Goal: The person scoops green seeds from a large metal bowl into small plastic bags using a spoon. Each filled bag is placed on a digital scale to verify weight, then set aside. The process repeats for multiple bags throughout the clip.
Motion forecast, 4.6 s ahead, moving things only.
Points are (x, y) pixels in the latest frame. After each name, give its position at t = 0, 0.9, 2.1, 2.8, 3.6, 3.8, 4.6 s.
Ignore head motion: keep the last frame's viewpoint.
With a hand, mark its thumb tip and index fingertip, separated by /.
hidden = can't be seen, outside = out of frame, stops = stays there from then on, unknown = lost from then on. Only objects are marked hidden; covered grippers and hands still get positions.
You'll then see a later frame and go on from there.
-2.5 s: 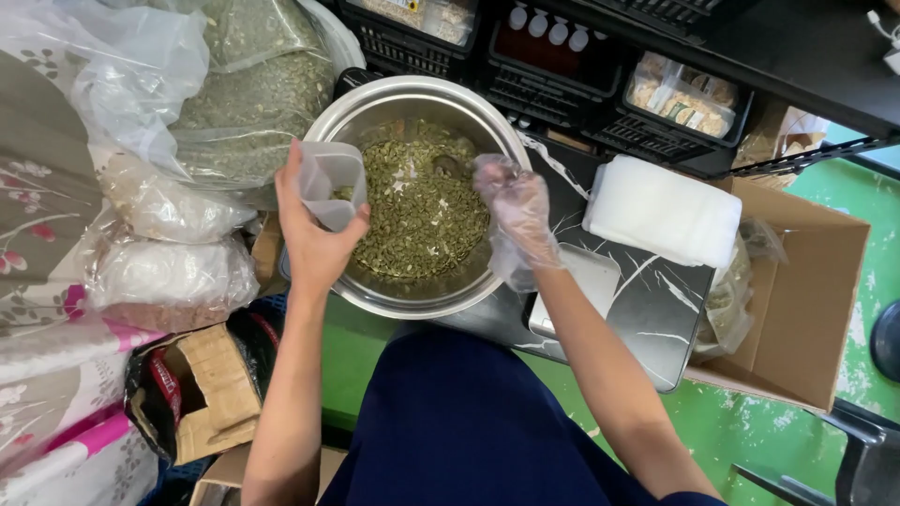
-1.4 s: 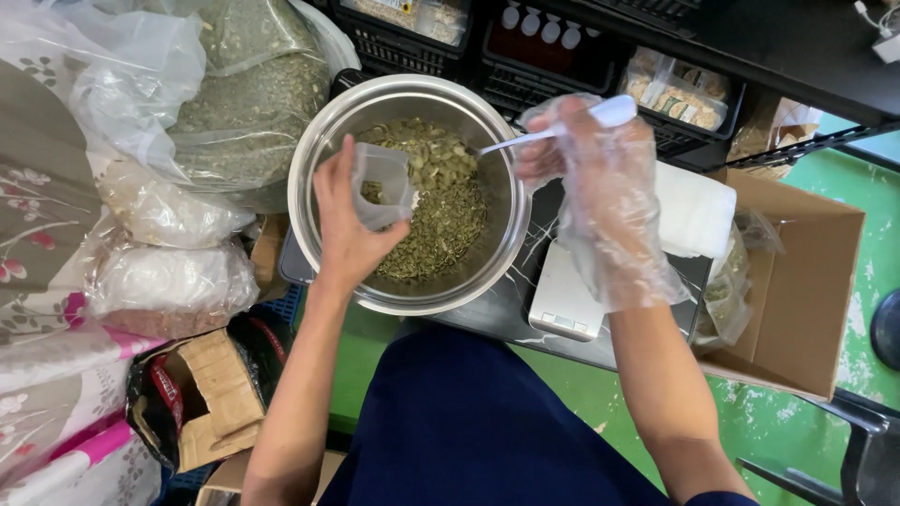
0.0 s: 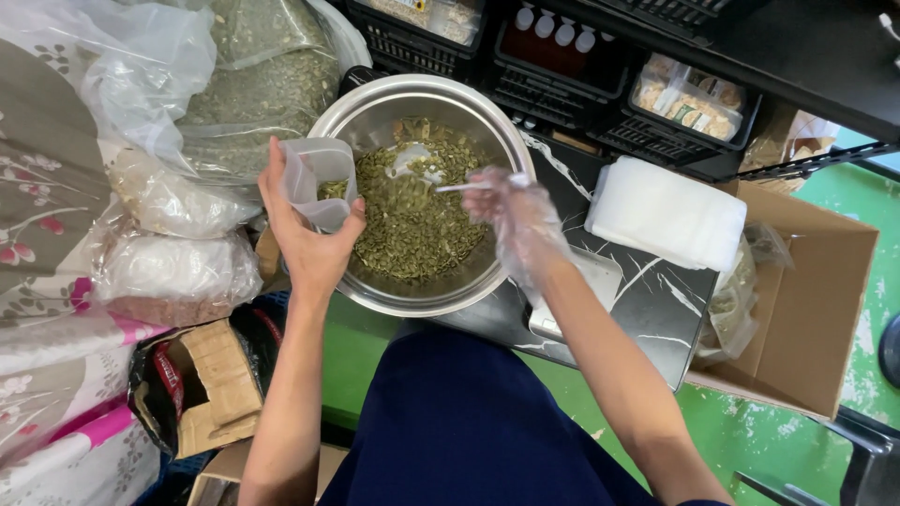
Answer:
small translucent plastic pouch: (319, 183) (375, 183) (394, 183) (433, 207) (625, 311) stops
metal spoon: (447, 188) (502, 170) (487, 164) (467, 236) (451, 217) stops
left hand: (359, 201)/(270, 140) (406, 219)/(349, 139) (418, 222)/(379, 133) (446, 246)/(422, 145) (616, 354)/(638, 260) (618, 380)/(617, 248) (583, 289)/(566, 234)
right hand: (492, 169)/(478, 176) (524, 152)/(508, 162) (557, 173)/(527, 173) (527, 225)/(526, 217) (650, 338)/(666, 299) (710, 333)/(695, 297) (740, 337)/(696, 299)

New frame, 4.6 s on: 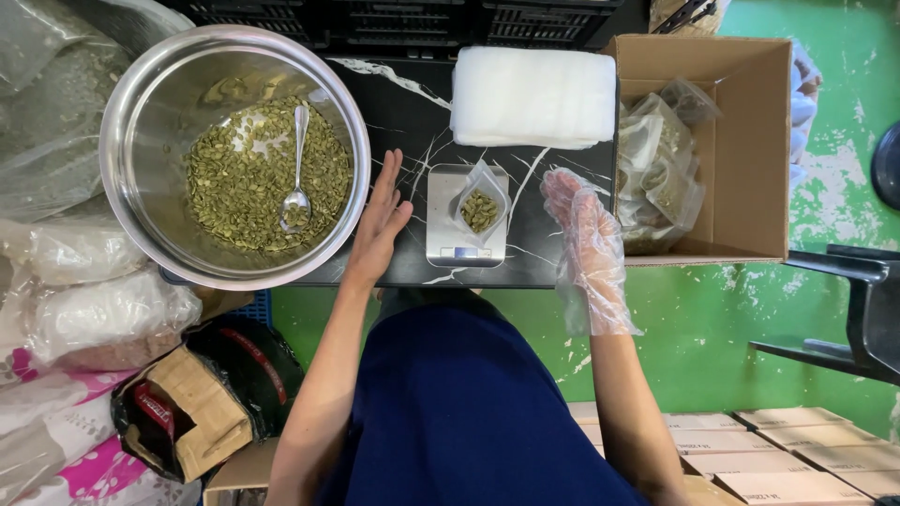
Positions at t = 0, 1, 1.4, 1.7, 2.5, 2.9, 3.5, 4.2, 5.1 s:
small translucent plastic pouch: (480, 208) (352, 187) (92, 192) (70, 200) (77, 177) (182, 145) (133, 151) (159, 151) (171, 156)
metal spoon: (298, 174) (298, 174) (303, 173) (312, 181) (256, 141) (230, 113) (296, 156) (282, 124) (320, 213)
left hand: (413, 204)/(391, 153) (405, 208)/(349, 167) (182, 207)/(84, 179) (162, 218)/(74, 193) (159, 205)/(88, 177) (213, 193)/(157, 152) (198, 187)/(141, 160) (204, 193)/(147, 163) (235, 195)/(183, 162)
right hand: (596, 202)/(562, 179) (469, 146)/(459, 134) (336, 161)/(326, 163) (319, 156)/(322, 162) (283, 146)/(284, 142) (263, 80)/(284, 131) (293, 147)/(308, 158) (303, 138)/(300, 133) (350, 209)/(358, 220)

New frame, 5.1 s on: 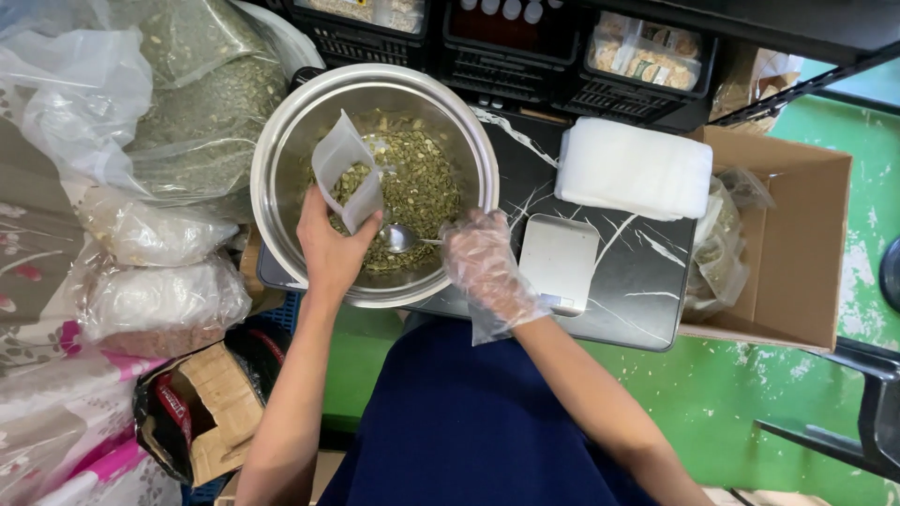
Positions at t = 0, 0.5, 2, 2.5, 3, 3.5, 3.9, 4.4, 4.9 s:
small translucent plastic pouch: (347, 176) (590, 247) (594, 265) (537, 244) (506, 243) (501, 248) (501, 252) (541, 255) (560, 257)
metal spoon: (426, 240) (442, 214) stops
left hand: (376, 216)/(341, 179) (562, 267)/(568, 224) (583, 315)/(578, 231) (567, 262)/(540, 221) (537, 267)/(499, 228) (533, 270)/(499, 232) (527, 274)/(495, 239) (563, 284)/(539, 243) (574, 283)/(553, 241)
right hand: (457, 241)/(464, 253) (584, 290)/(621, 222) (665, 274)/(653, 262) (652, 282)/(651, 267) (659, 278)/(656, 264) (607, 289)/(608, 299) (532, 296)/(548, 297) (627, 258)/(624, 252) (679, 277)/(681, 255)

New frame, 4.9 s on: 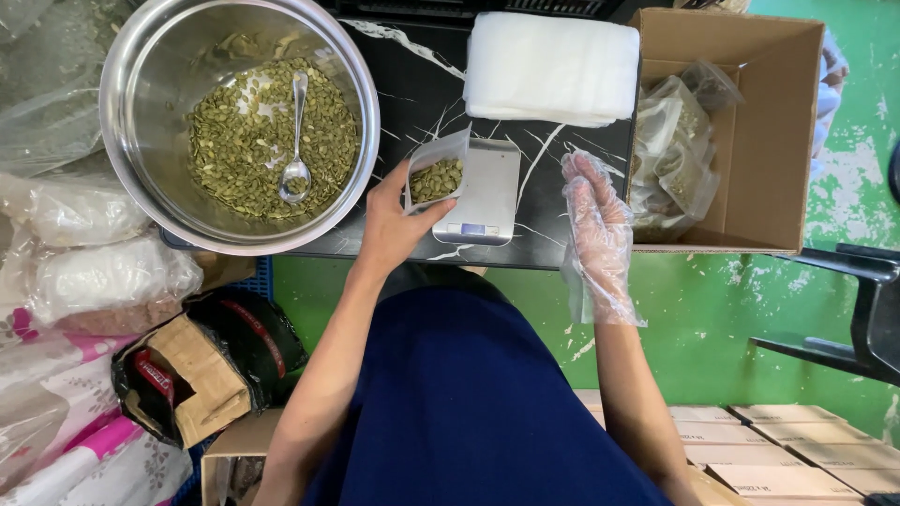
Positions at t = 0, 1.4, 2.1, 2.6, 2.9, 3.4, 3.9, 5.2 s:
small translucent plastic pouch: (437, 174) (482, 188) (482, 188) (482, 188) (483, 185) (445, 185) (133, 183) (163, 139)
metal spoon: (297, 142) (297, 142) (297, 142) (297, 142) (297, 142) (297, 142) (290, 141) (169, 130)
left hand: (459, 203)/(432, 159) (484, 233)/(463, 155) (428, 234)/(409, 147) (464, 231)/(453, 144) (479, 232)/(469, 148) (466, 214)/(443, 166) (193, 193)/(135, 171) (137, 134)/(131, 104)
right hand: (573, 182)/(575, 157) (584, 189)/(585, 167) (589, 186)/(590, 166) (598, 191)/(599, 172) (602, 192)/(604, 173) (555, 146)/(551, 128) (288, 138)/(298, 146) (223, 117)/(200, 127)

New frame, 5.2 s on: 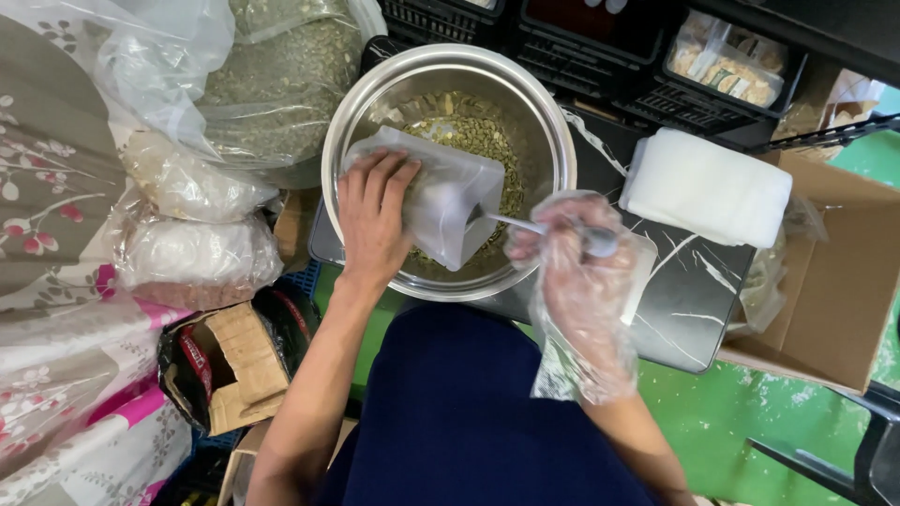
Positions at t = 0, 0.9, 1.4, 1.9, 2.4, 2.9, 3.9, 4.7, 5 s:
small translucent plastic pouch: (433, 197) (407, 181) (509, 245) (648, 282) (662, 290) (662, 290) (662, 290) (647, 281) (508, 239)
metal spoon: (509, 221) (503, 219) (533, 209) (538, 219) stops
left hand: (402, 182)/(418, 160) (401, 198)/(386, 170) (534, 273)/(511, 226) (646, 311)/(643, 266) (677, 361)/(632, 244) (609, 338)/(607, 249) (617, 331)/(628, 252) (665, 306)/(655, 263) (547, 258)/(504, 204)
right hand: (560, 221)/(536, 224) (532, 241)/(517, 238) (542, 201)/(531, 196) (733, 281)/(718, 267) (776, 324)/(768, 309) (766, 324)/(758, 304) (764, 313)/(768, 292) (756, 283)/(745, 266) (572, 205)/(570, 190)

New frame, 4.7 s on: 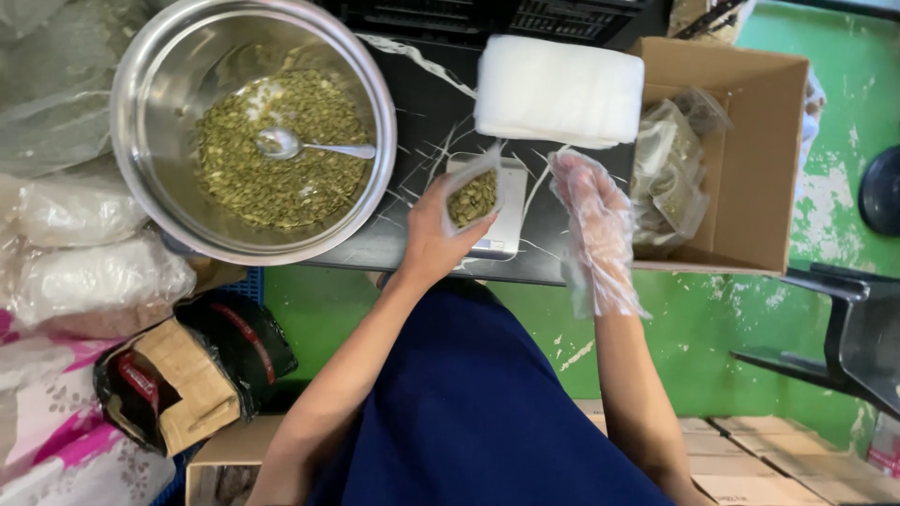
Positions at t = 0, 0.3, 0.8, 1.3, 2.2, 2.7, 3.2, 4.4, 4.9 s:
small translucent plastic pouch: (472, 194) (238, 167) (105, 203) (117, 183) (244, 122) (246, 132) (220, 123) (503, 198) (503, 198)
metal spoon: (315, 146) (315, 146) (260, 137) (278, 103) (268, 102) (259, 115) (325, 184) (342, 166) (342, 166)
left hand: (498, 216)/(475, 173) (301, 182)/(220, 129) (173, 211)/(99, 192) (182, 196)/(111, 168) (266, 167)/(226, 130) (271, 180)/(236, 152) (262, 164)/(213, 130) (457, 260)/(434, 167) (465, 258)/(437, 171)
right hand: (572, 168)/(563, 155) (377, 132)/(373, 116) (269, 133)/(277, 124) (351, 93)/(314, 90) (374, 117)/(353, 119) (334, 161)/(313, 147) (369, 179)/(362, 168) (580, 204)/(582, 178) (587, 201)/(583, 183)

